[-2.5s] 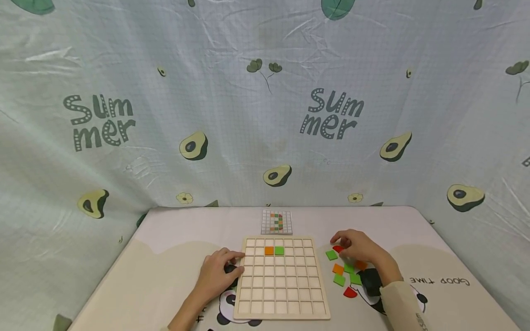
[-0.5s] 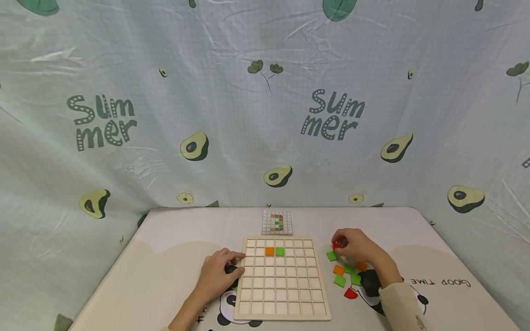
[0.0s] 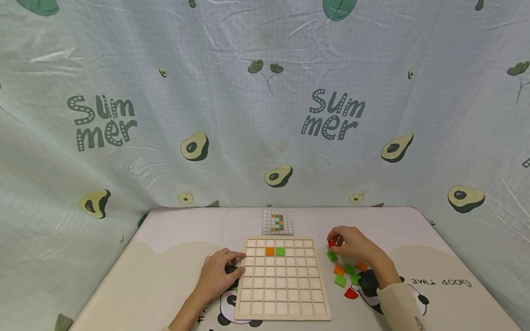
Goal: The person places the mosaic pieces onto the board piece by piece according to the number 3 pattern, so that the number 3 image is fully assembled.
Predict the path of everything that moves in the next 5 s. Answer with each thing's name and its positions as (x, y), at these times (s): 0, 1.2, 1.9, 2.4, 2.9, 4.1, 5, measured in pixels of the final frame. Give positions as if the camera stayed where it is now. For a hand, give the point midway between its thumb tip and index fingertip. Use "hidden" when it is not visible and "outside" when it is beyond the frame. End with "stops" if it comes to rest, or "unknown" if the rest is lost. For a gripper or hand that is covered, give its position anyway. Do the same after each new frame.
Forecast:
red quarter-circle mosaic tile: (332, 244) (325, 244) (318, 246) (306, 247) (297, 250) (289, 250) (288, 250)
right hand: (326, 247) (320, 246) (312, 248) (301, 250) (292, 252) (283, 252) (283, 252)

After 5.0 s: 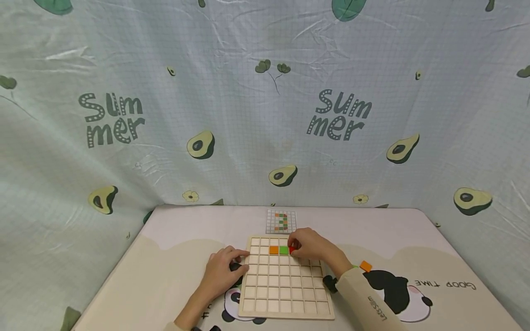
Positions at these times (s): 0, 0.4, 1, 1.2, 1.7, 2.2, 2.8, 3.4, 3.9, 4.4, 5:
right hand: (287, 251) (286, 251) (287, 251) (287, 252) (289, 250) (310, 246) (326, 252) (329, 254) (332, 255) stops

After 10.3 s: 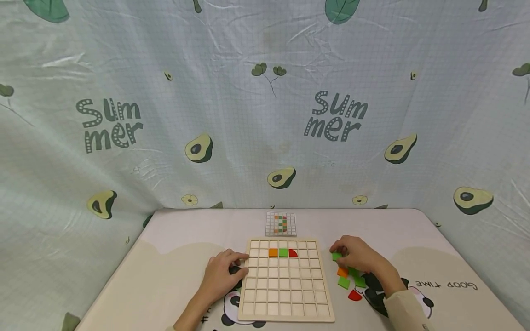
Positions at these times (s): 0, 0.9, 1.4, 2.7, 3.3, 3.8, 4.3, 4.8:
green square mosaic tile: (337, 257) (336, 251) (333, 250) (315, 253) (300, 257) (296, 260) stops
right hand: (329, 259) (330, 252) (327, 251) (309, 253) (294, 258) (289, 263) stops

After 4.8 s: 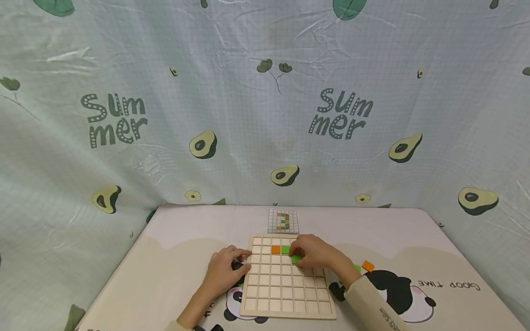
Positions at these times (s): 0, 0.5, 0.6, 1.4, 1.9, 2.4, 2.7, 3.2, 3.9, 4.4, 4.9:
right hand: (289, 261) (290, 260) (290, 260) (289, 261) (289, 261) (289, 261) (289, 261) (290, 262) (289, 262) (300, 254) (322, 256)

